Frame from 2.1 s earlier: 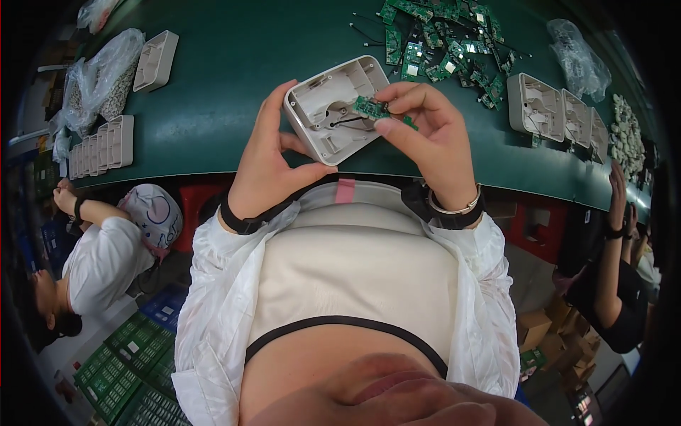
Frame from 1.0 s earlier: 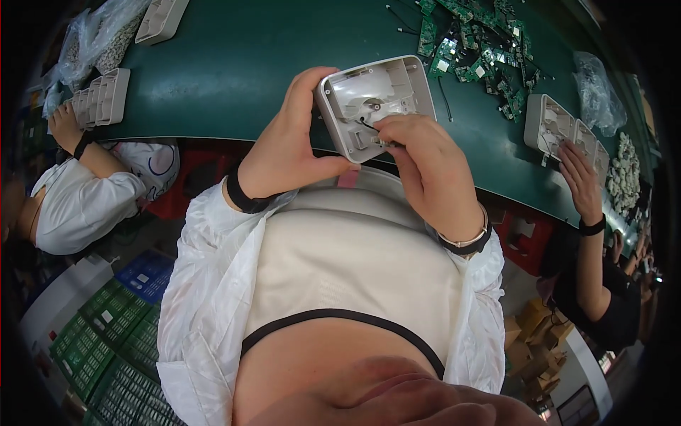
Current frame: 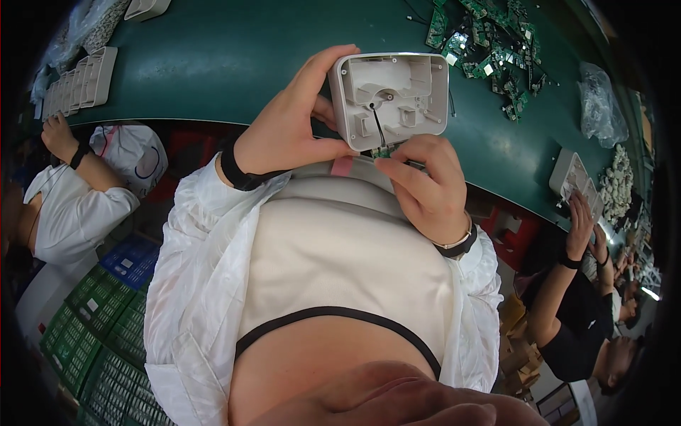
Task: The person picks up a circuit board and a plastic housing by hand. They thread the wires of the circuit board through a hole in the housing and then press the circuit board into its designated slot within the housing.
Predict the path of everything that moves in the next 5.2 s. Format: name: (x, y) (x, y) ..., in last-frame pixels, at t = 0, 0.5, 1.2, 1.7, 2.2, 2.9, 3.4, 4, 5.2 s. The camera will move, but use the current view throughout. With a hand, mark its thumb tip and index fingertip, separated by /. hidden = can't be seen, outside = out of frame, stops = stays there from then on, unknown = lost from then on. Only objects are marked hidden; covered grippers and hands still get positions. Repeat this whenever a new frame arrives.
white plastic housing: (390, 101) (393, 103) (391, 97) (564, 169) (590, 200) stops
white plastic housing: (147, 7) (147, 7) (147, 7) outside outside outside (369, 89) (379, 98) (402, 118)
green circuit board with wire: hidden hidden hidden hidden (521, 72) (513, 72) (558, 41) (504, 131) (433, 84)
left hand: (351, 149)/(354, 53) (355, 147)/(356, 55) (351, 152)/(346, 54) (151, 20)/(130, 12) (148, 17)/(136, 7) (208, 38)/(205, 25) (317, 135)/(319, 124) (340, 134)/(329, 50) (359, 150)/(367, 61)
right hand: (394, 175)/(384, 163) (388, 154)/(394, 133) (389, 148)/(384, 136) (552, 203)/(552, 194) (582, 214)/(583, 212) (548, 71)/(551, 66) (582, 79)/(575, 74) (450, 126)/(454, 119) (444, 135)/(449, 122)

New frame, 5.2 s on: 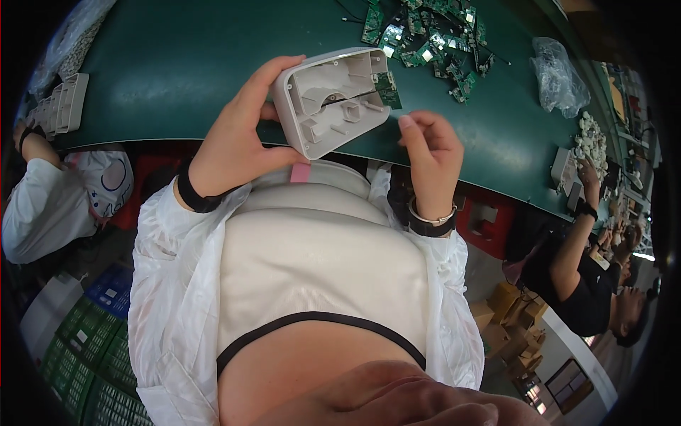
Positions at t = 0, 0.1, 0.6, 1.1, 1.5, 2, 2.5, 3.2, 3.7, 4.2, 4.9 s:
white plastic housing: (333, 101) (336, 103) (329, 100) (324, 105) (323, 102) (332, 99) (542, 154) (560, 172) stops
green circuit board with wire: (387, 91) (386, 96) (377, 113) (349, 157) (339, 155) (302, 156) (519, 176) hidden hidden hidden hidden
green circuit board with wire: hidden hidden hidden hidden hidden hidden hidden hidden (457, 43) (518, 88) (526, 144)
left hand: (306, 153)/(302, 60) (305, 153)/(303, 59) (301, 152)/(294, 61) (306, 156)/(291, 64) (302, 155)/(286, 63) (303, 159)/(278, 62) (248, 91)/(231, 31) (249, 95)/(241, 40) (257, 137)/(266, 96) (218, 123)/(214, 94) (178, 91)/(160, 75)
right hand: (395, 129)/(399, 115) (409, 114)/(419, 98) (368, 131)/(381, 102) (343, 168)/(341, 150) (339, 167)/(341, 152) (339, 162)/(333, 150) (533, 182)/(532, 176) (556, 187)/(559, 182) (476, 41)/(475, 36) (542, 115)/(534, 98) (512, 144)/(515, 137)

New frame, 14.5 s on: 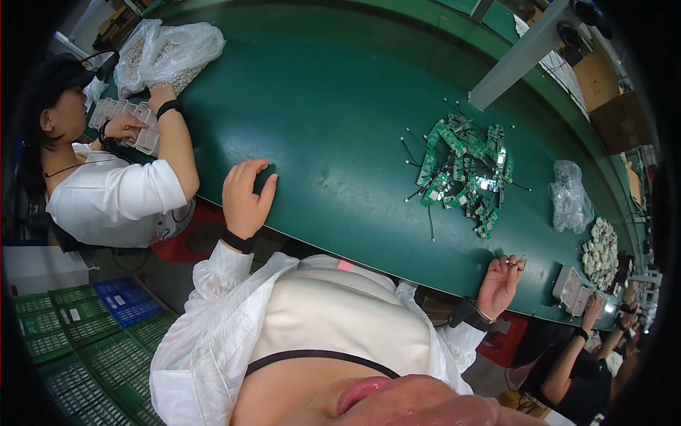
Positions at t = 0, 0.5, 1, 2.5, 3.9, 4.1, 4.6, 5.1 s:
white plastic housing: (163, 133) (163, 133) (163, 133) (163, 133) (201, 132) (209, 148) (351, 221) (355, 232)
white plastic housing: hidden hidden (149, 129) (149, 129) (175, 118) (186, 124) (327, 150) (334, 154)
left hand: (272, 177)/(266, 164) (272, 176)/(265, 164) (272, 177)/(265, 161) (273, 162)/(267, 152) (213, 155)/(189, 128) (221, 171)/(201, 142) (334, 241)/(335, 197) (334, 252)/(332, 213)
right hand: (513, 268)/(518, 267) (513, 267)/(517, 264) (511, 264)/(516, 261) (507, 256)/(512, 251) (503, 257)/(507, 252) stops

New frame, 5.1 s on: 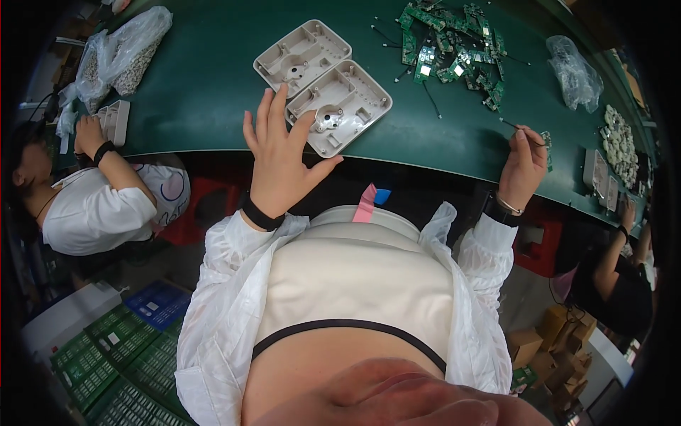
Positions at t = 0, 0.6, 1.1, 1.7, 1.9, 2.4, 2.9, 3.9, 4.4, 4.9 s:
green circuit board with wire: (547, 150) (460, 153) (443, 164) (433, 138) (444, 131) (447, 140) (423, 175) (393, 181) (393, 193) (384, 188)
white plastic housing: (338, 109) (398, 134) (396, 133) (375, 144) (374, 140) (383, 139) (381, 143) (385, 146) (389, 143) (388, 139)
left hand: (333, 159)/(316, 114) (360, 172)/(358, 107) (369, 181)/(357, 106) (361, 182)/(345, 108) (353, 176)/(339, 100) (359, 179)/(340, 98) (362, 185)/(335, 106) (370, 188)/(336, 114) (377, 189)/(339, 109) (372, 181)/(335, 108)
right hand: (516, 135)/(522, 127) (400, 153)/(402, 145) (398, 157)/(396, 150) (383, 158)/(383, 141) (416, 140)/(422, 133) (432, 137)/(454, 134) (416, 160)/(431, 170) (377, 171)/(405, 167) (368, 200)/(406, 181) (377, 201)/(406, 182)

